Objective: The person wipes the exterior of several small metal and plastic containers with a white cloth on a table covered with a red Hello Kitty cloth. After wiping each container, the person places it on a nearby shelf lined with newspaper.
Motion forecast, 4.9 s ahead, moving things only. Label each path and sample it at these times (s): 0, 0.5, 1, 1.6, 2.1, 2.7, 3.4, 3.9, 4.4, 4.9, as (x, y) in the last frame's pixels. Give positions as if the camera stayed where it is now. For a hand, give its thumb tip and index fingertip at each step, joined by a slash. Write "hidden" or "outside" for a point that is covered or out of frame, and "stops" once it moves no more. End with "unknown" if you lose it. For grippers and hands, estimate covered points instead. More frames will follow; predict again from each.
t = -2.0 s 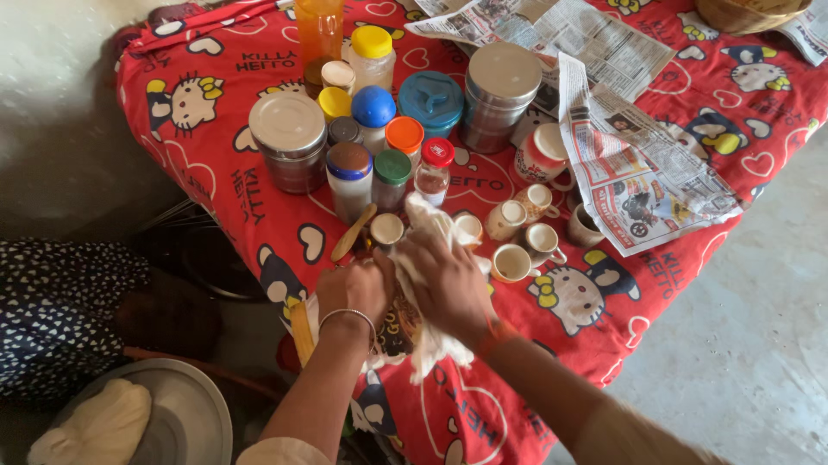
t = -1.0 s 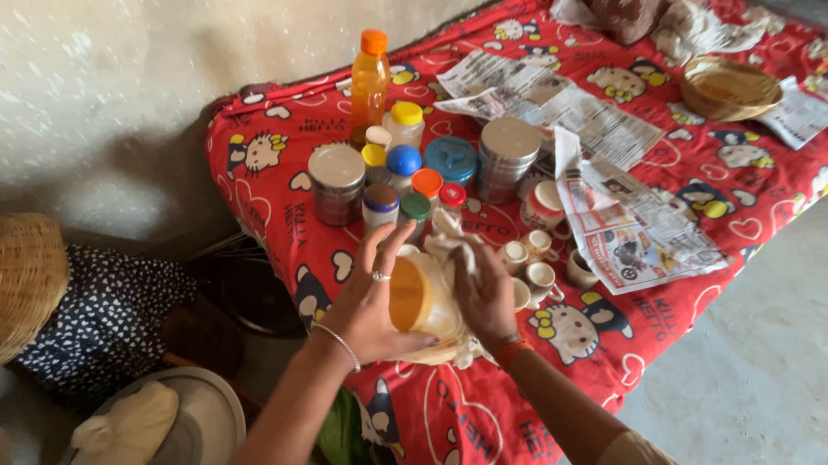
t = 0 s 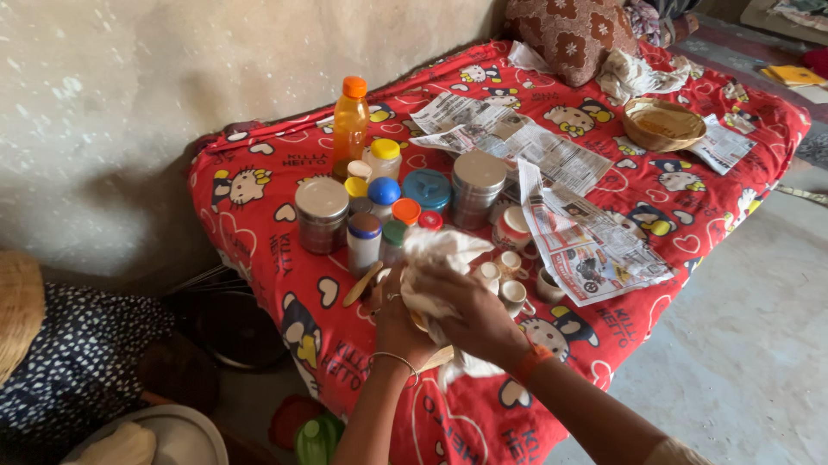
clear plastic jar with mustard-yellow lid: (430, 325) (443, 313) (449, 314) (447, 315) (456, 311) (434, 328) (422, 309) (374, 326) (379, 325) (379, 331)
white wiping cloth: (440, 269) (445, 257) (483, 281) (439, 257) (499, 277) (450, 281) (472, 314) (393, 303) (436, 310) (430, 319)
left hand: (458, 323)/(411, 262) (465, 338)/(424, 272) (470, 339)/(429, 273) (479, 316)/(432, 265) (481, 331)/(437, 269) (453, 354)/(392, 258) (431, 289)/(360, 269) (353, 299)/(321, 286) (365, 307)/(313, 293) (351, 321)/(304, 305)
right hand: (436, 317)/(410, 284) (463, 292)/(433, 271) (508, 313)/(481, 304) (454, 277)/(419, 261) (499, 317)/(477, 291) (449, 293)/(428, 270) (456, 282)/(447, 259) (416, 355)/(378, 332) (435, 328)/(417, 307) (442, 329)/(419, 303)

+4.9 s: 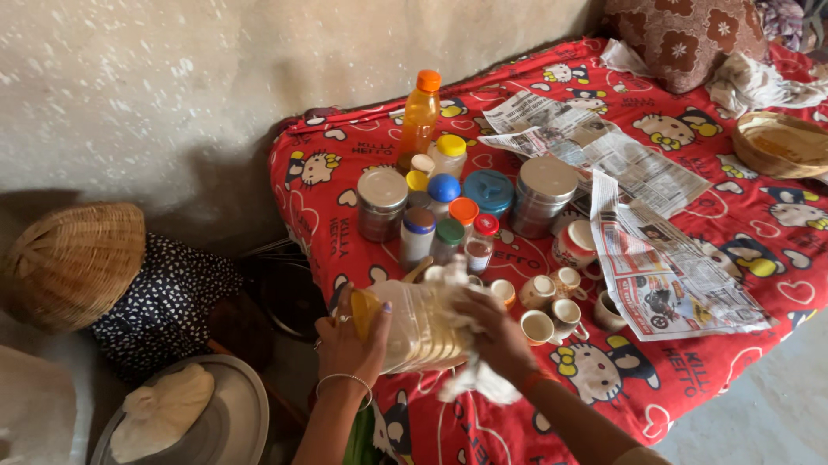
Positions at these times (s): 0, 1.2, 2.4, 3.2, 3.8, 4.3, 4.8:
clear plastic jar with mustard-yellow lid: (411, 327) (231, 279) outside outside outside stops
left hand: (386, 311)/(344, 287) (180, 344)/(159, 324) outside outside outside outside outside
right hand: (477, 335)/(457, 305) (210, 347)/(230, 223) outside outside outside outside outside

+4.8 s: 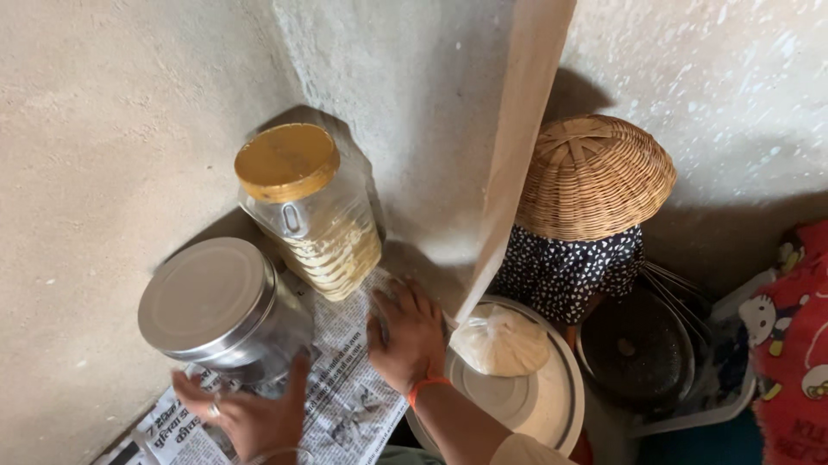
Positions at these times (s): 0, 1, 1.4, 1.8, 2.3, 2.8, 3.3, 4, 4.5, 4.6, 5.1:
wide steel canister: (225, 311) (254, 296) (254, 296) (254, 296) hidden hidden hidden hidden hidden hidden hidden
left hand: (301, 356)/(174, 375) (329, 379)/(227, 374) (335, 446)/(257, 383) outside/(550, 451) outside outside outside outside unknown
right hand: (374, 321)/(376, 292) (367, 332)/(379, 293) (416, 398)/(416, 328) outside outside outside outside outside unknown

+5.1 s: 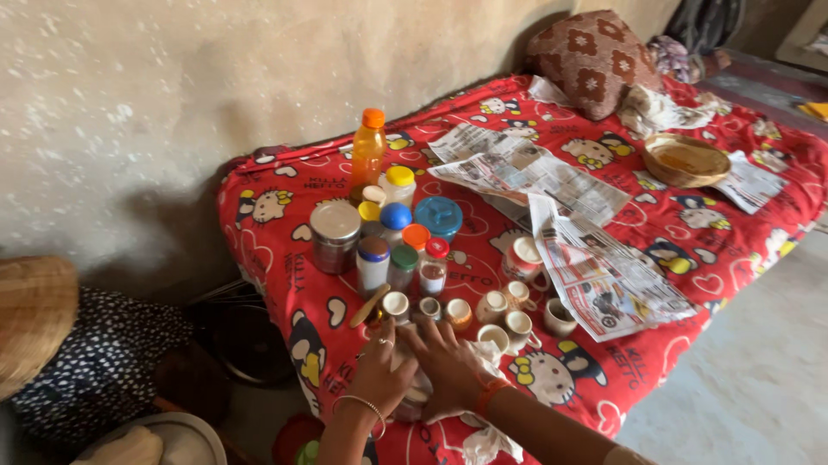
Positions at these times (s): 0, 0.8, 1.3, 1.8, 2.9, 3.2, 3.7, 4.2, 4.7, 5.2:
white wiping cloth: (485, 400) (476, 382) (461, 309) (423, 313) (427, 333) (407, 312) (426, 328) (427, 313) (402, 317) (426, 319)
tall steel canister: (411, 381) (425, 367) (420, 360) (418, 359) (413, 368) (410, 362) (415, 366) (411, 363) (400, 367) (398, 358)
left hand: (409, 356)/(389, 316) (403, 353)/(393, 316) (427, 353)/(395, 318) (450, 384)/(395, 320) (421, 344)/(409, 333) (441, 387)/(393, 328) (427, 364)/(396, 331) (439, 384)/(392, 324) (432, 384)/(384, 328) (408, 359)/(385, 326)
right hand: (421, 422)/(398, 322) (478, 428)/(454, 380) (481, 341)/(465, 309) (419, 344)/(406, 314) (438, 383)/(422, 361) (404, 347)/(390, 327) (437, 377)/(419, 356) (418, 346)/(404, 324) (400, 370)/(386, 340) (415, 360)/(404, 338)

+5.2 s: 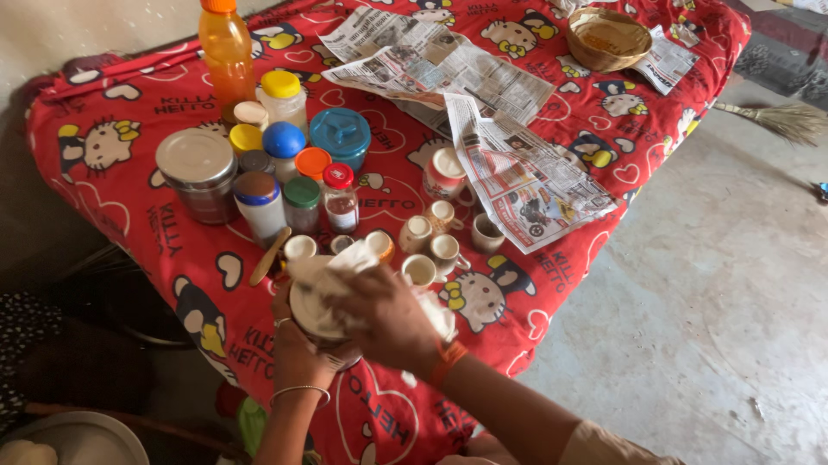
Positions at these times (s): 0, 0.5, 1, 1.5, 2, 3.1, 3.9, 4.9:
white wiping cloth: (347, 278) (319, 265) (362, 292) (371, 280) (357, 319) (374, 303) (364, 293) (417, 340)
tall steel canister: (326, 316) (329, 320) (338, 324) (345, 308) (346, 352) (348, 337) (360, 333) (369, 350)
left hand: (336, 319)/(305, 283) (361, 339)/(298, 286) (378, 352)/(310, 265) (369, 320)/(304, 256) (367, 382)/(299, 309) (340, 288)/(304, 287) (324, 287)/(323, 282) (315, 311)/(298, 302)
right hand: (342, 323)/(325, 301) (314, 298)/(297, 273) (349, 293)/(339, 270) (372, 282)/(363, 259) (326, 331)/(315, 318) (380, 333)/(366, 303) (361, 296)/(348, 277) (389, 312)/(360, 295)

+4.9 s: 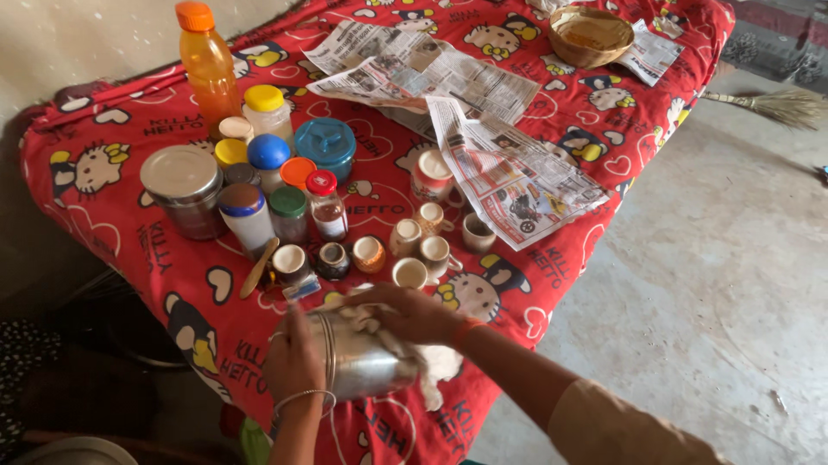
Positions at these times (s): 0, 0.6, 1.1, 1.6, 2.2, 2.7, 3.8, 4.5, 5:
white wiping cloth: (408, 342) (330, 301) (362, 302) (341, 324) (384, 322) (360, 336) (365, 314) (372, 316) (372, 324)
tall steel canister: (362, 355) (348, 328) (346, 349) (359, 350) (350, 366) (346, 383) (344, 368) stops
left hand: (305, 318)/(289, 310) (308, 310)/(294, 296) (313, 338)/(291, 319) (300, 320)/(300, 334) (289, 334)/(285, 321) (288, 346)/(305, 354) (296, 334)/(305, 353) (307, 371)/(284, 341) (280, 329)/(305, 356)
right hand: (379, 315)/(348, 299) (333, 329)/(319, 283) (366, 311)/(342, 292) (345, 369)/(321, 334) (374, 324)/(359, 306) (315, 374)/(299, 352) (362, 346)/(351, 322) (371, 340)/(363, 318) (367, 366)/(358, 337)

